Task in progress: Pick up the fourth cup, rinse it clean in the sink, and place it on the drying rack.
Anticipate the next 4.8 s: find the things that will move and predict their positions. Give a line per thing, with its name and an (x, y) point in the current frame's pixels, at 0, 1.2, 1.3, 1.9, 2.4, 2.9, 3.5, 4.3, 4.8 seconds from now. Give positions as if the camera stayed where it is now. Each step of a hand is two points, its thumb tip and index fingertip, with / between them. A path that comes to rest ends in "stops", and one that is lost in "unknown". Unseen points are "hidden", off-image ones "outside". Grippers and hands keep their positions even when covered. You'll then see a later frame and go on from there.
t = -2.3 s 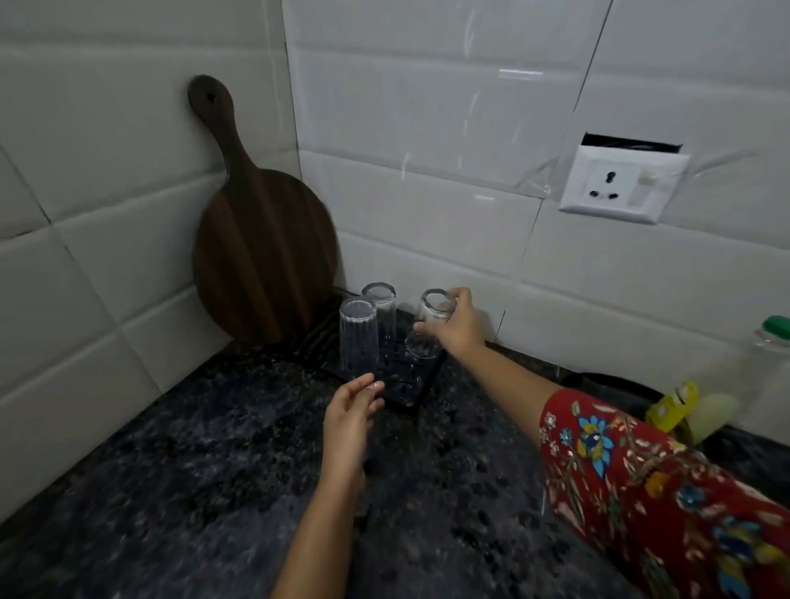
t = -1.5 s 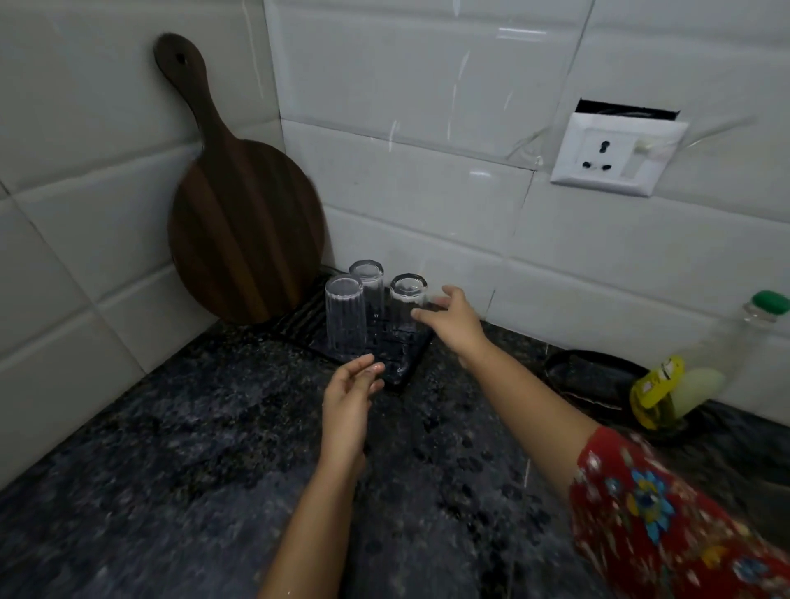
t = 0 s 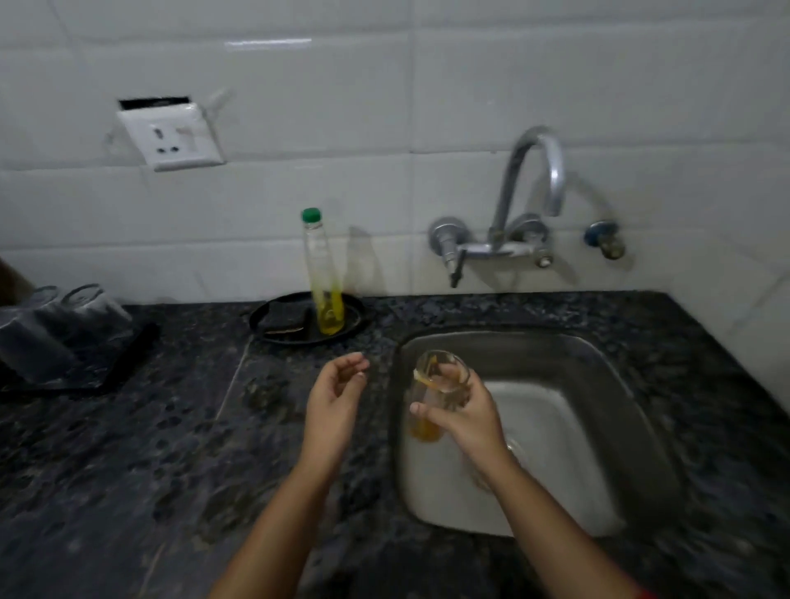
clear drinking glass: (434, 395) (525, 357) (524, 356) (515, 338) (508, 332) (508, 351) (518, 338) (480, 359) (488, 364)
left hand: (360, 374)/(363, 359) (436, 252)/(446, 274) (435, 250)/(445, 271) (519, 378)/(525, 329) (520, 351)/(509, 322) (525, 378)/(524, 340) (538, 350)/(539, 340) (484, 375)/(480, 345) (479, 394)/(483, 361)
right hand: (411, 410)/(435, 373) (505, 371)/(522, 339) (505, 369)/(518, 337) (503, 355)/(515, 309) (514, 363)/(515, 369) (539, 352)/(530, 355) (539, 347)/(530, 349) (506, 380)/(484, 360) (515, 358)/(496, 364)

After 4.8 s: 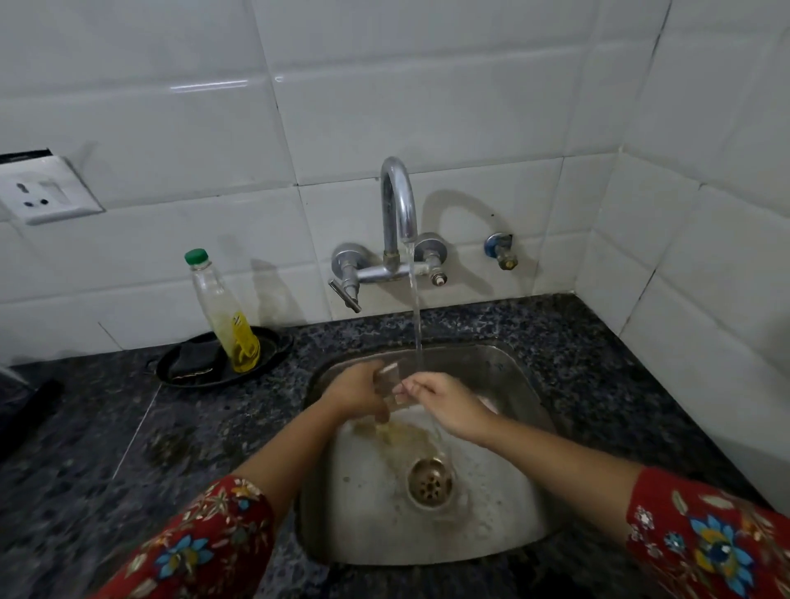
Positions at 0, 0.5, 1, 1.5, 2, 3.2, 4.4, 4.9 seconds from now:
clear drinking glass: (390, 387) (412, 369) (410, 361) (402, 382) (408, 375) (387, 416) (404, 350) (407, 358)
left hand: (385, 417)/(392, 383) (424, 353)/(427, 352) (434, 372)/(423, 348) (423, 401)/(430, 381) (434, 380)/(429, 359) (376, 442)/(369, 406) (428, 338)/(408, 345) (417, 329)/(423, 343)
right hand: (408, 380)/(394, 386) (413, 337)/(417, 339) (406, 333)/(412, 345) (406, 345)/(416, 365) (404, 322)/(411, 355) (422, 388)/(408, 401) (410, 385)/(416, 369) (402, 388)/(399, 385)

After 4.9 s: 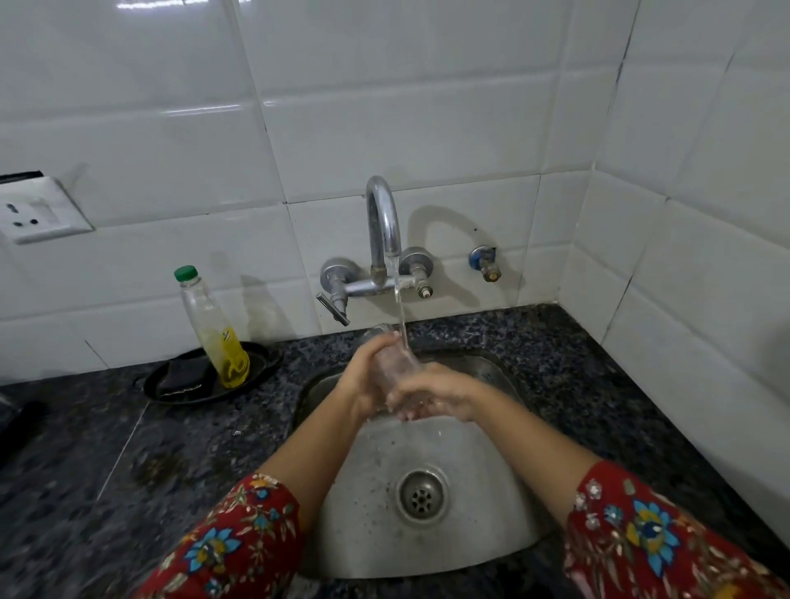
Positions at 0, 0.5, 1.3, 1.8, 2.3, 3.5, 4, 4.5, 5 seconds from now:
clear drinking glass: (395, 368) (412, 377) (393, 379) (388, 373) (400, 374) (414, 381) (418, 410) (415, 385) (414, 408)
left hand: (404, 339)/(410, 354) (419, 363)/(439, 362) (415, 363)/(406, 354) (411, 384)/(413, 366) (423, 396)/(407, 357) (430, 358)/(430, 365) (436, 366)/(430, 371) (353, 298)/(311, 292) (362, 321)/(337, 290)
right hand: (390, 398)/(388, 395) (409, 400)/(384, 406) (387, 329)/(393, 349) (402, 330)/(401, 355) (426, 349)/(419, 343) (404, 421)/(412, 405) (395, 415)/(398, 398) (394, 402)/(414, 375) (408, 437)/(414, 401)

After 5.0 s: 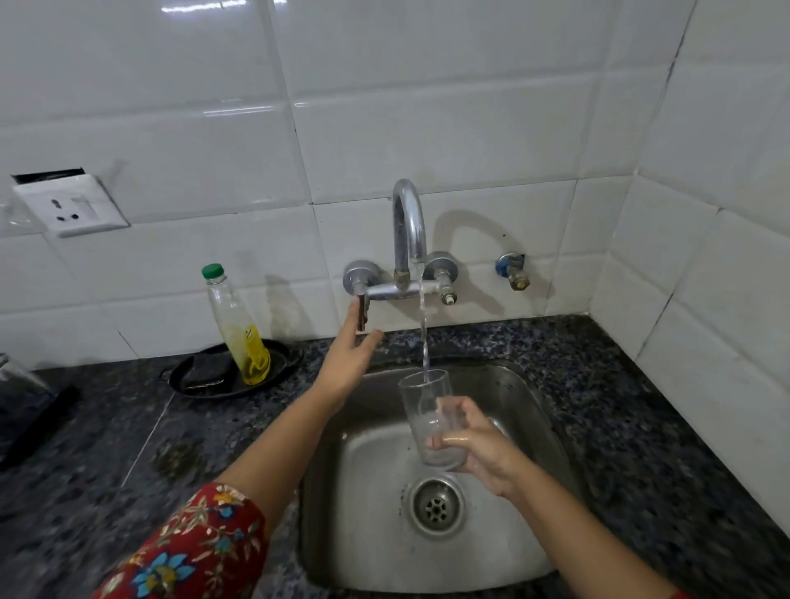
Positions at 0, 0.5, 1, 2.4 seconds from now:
clear drinking glass: (432, 419) (458, 435) (458, 437) outside
left hand: (383, 327)/(358, 294) (405, 433)/(397, 415) (429, 456)/(420, 436) outside
right hand: (425, 449)/(432, 411) (456, 452)/(479, 405) (432, 459)/(455, 396) outside

